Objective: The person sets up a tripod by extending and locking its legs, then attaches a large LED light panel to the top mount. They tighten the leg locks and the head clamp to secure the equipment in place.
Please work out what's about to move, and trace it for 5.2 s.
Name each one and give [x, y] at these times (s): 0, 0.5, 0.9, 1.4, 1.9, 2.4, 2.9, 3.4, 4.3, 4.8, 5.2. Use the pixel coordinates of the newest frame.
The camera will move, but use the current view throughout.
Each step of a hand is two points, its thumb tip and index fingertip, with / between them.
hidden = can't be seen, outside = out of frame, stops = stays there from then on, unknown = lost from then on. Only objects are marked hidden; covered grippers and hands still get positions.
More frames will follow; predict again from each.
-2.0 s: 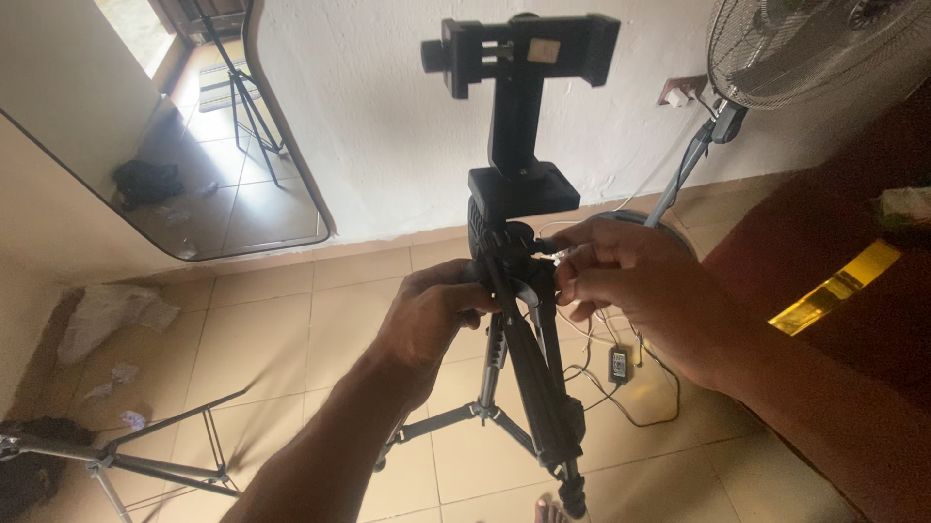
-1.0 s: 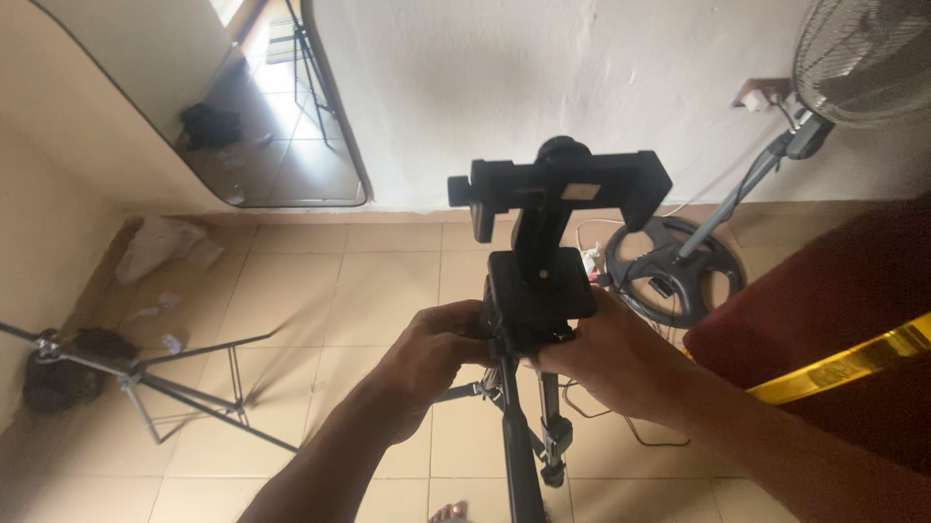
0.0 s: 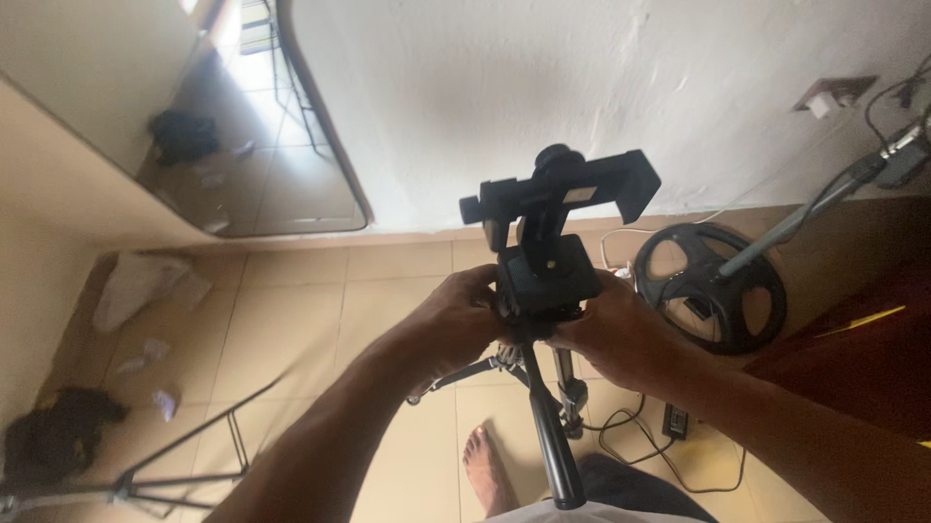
black tripod with phone holder: [541, 302] [549, 174] [548, 130] [556, 117] [537, 135] [529, 166] [528, 177] [533, 182] [515, 202] stops
left hand: [532, 328]/[530, 295] [552, 234]/[549, 187] [543, 201]/[543, 176] [539, 198]/[545, 177] [526, 199]/[530, 183] [520, 218]/[521, 202] [518, 221]/[515, 218] [525, 212]/[523, 206] [508, 221]/[504, 231] [364, 279]/[366, 298] [284, 316]/[289, 338]
right hand: [540, 338]/[534, 319] [556, 254]/[552, 248] [566, 207]/[553, 179] [584, 170]/[568, 169] [559, 160]/[544, 161] [548, 185]/[535, 187] [548, 201]/[532, 199] [554, 213]/[556, 208] [549, 221]/[538, 224] [469, 203]/[458, 212] [344, 219]/[346, 234]

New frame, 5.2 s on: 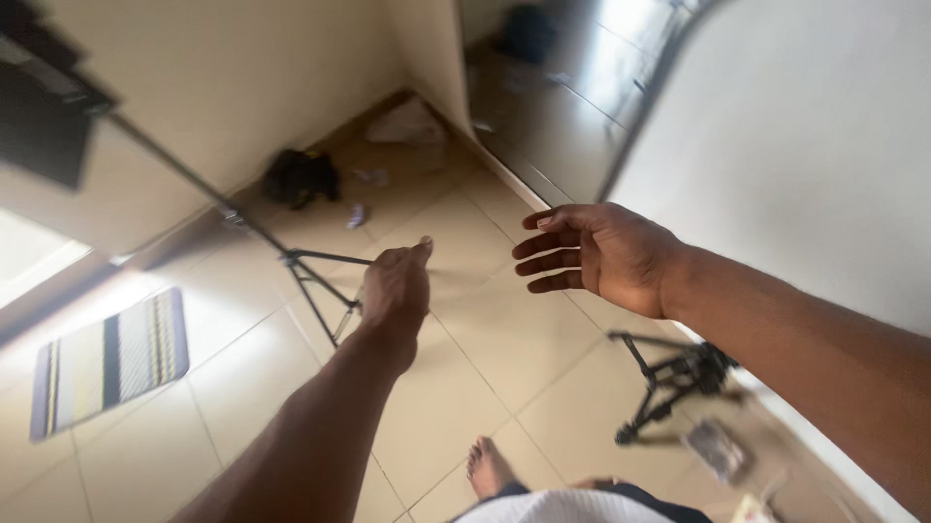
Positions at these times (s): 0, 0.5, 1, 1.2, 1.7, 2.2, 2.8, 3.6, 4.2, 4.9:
LED light panel on stand: [160, 157] [160, 157] [160, 157] [160, 157] [160, 157] [32, 50] [5, 65] outside outside outside
left hand: [425, 244]/[418, 261] [220, 233]/[256, 259] [90, 237]/[151, 256] [57, 200]/[127, 223] outside/[80, 196] [12, 158]/[88, 179] [8, 190]/[79, 213] [52, 160]/[64, 205] outside outside
right hand: [537, 217]/[527, 230] [304, 180]/[313, 193] [166, 155]/[182, 165] [152, 136]/[176, 142] [134, 134]/[164, 127] [118, 142]/[113, 140] [96, 152]/[100, 150] [28, 114]/[53, 129] outside outside

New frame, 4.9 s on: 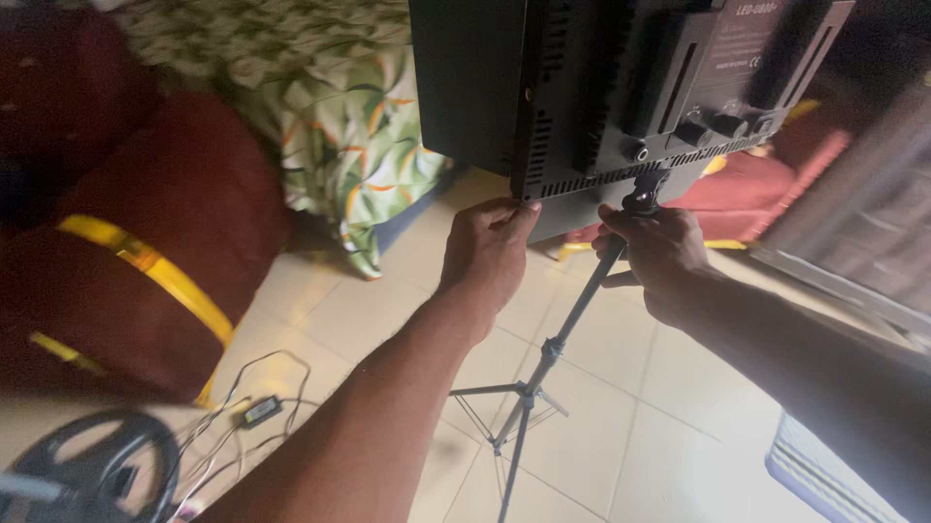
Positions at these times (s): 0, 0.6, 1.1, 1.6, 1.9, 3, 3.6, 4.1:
LED light panel on stand: [640, 145] [453, 182] [433, 229] [447, 233] [459, 231] [410, 289] [313, 318] [232, 386]
left hand: [532, 209]/[539, 237] [409, 266]/[356, 288] [412, 298]/[395, 311] [438, 291]/[423, 294] [487, 291]/[465, 296] [476, 341]/[452, 330] [406, 360]/[348, 365] [344, 428]/[296, 433]
right hand: [603, 212]/[606, 229] [441, 253]/[452, 264] [429, 298]/[443, 310] [444, 313]/[448, 319] [460, 321]/[461, 323] [467, 399]/[446, 385] [469, 416]/[440, 391] [436, 493]/[402, 460]

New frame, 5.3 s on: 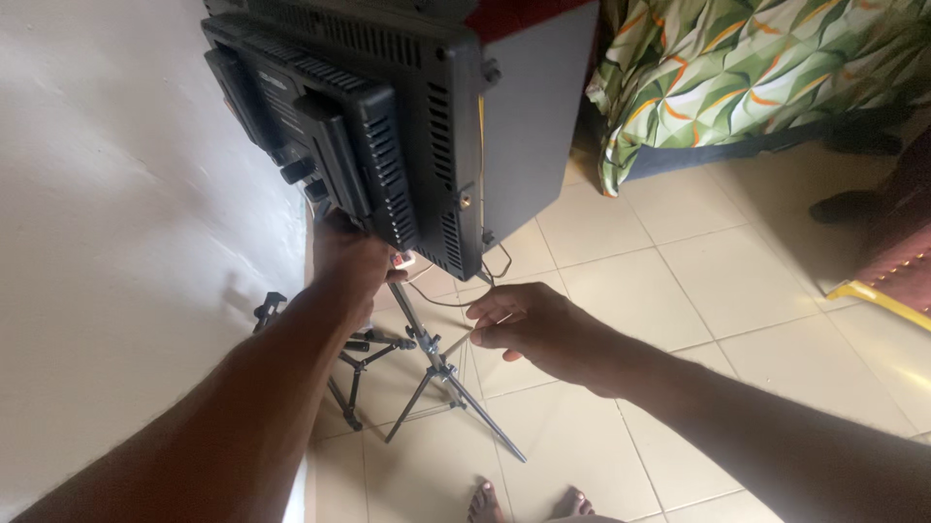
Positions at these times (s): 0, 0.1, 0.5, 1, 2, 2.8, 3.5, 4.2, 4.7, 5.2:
LED light panel on stand: [378, 182] [377, 182] [368, 186] [378, 179] [360, 193] [329, 192] [336, 192] [338, 196] stops
left hand: [394, 226]/[389, 217] [396, 226]/[390, 222] [383, 235]/[382, 230] [380, 271]/[373, 253] [318, 228]/[355, 221] [293, 232]/[324, 226] [286, 229]/[333, 202] [291, 216]/[355, 218] [290, 219]/[368, 215] [292, 231]/[361, 236]
right hand: [472, 337]/[472, 324] [474, 330]/[472, 321] [473, 328]/[472, 322] [478, 318]/[478, 314] [464, 285]/[459, 267] [424, 276]/[425, 268] [436, 272]/[418, 273] [456, 247]/[430, 225] [451, 248]/[441, 231] [451, 256]/[437, 234]

